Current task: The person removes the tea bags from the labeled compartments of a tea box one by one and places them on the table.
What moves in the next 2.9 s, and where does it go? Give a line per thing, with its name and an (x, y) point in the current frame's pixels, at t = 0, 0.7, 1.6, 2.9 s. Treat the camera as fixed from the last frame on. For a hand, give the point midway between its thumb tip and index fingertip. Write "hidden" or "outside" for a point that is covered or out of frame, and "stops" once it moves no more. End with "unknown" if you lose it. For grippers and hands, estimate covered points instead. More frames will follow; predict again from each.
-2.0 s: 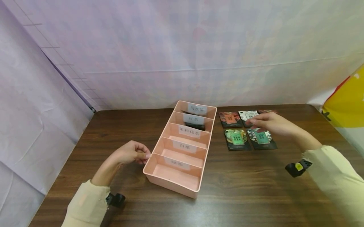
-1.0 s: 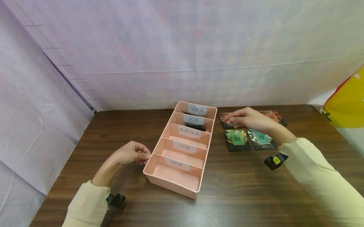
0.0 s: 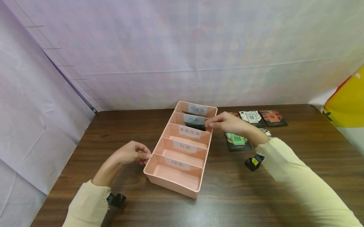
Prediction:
dark tea bag with green label: (195, 127) (195, 127) (196, 126) (202, 116)
right hand: (212, 125) (209, 126) (211, 123) (219, 109)

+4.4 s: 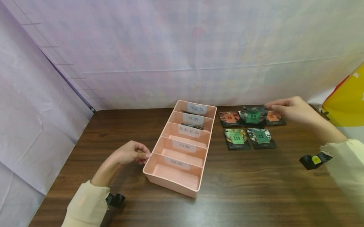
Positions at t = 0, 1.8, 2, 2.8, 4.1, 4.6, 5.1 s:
dark tea bag with green label: (253, 116) (293, 142) (293, 142) (290, 141) (284, 136) stops
right hand: (270, 105) (312, 126) (311, 128) (296, 138) (290, 133) (290, 131) (278, 127)

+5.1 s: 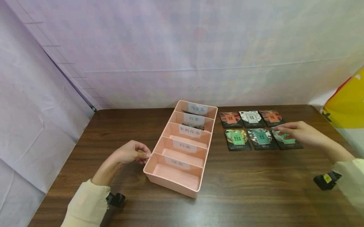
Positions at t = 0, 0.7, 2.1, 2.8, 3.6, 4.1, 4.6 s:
right hand: (279, 128) (258, 121) (220, 119) (210, 126) (207, 130) stops

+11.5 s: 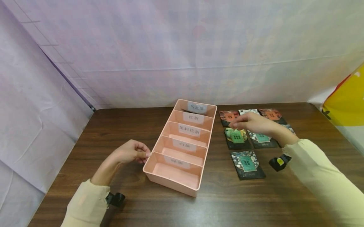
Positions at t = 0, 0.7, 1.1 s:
right hand: (235, 124) (223, 117) (219, 114)

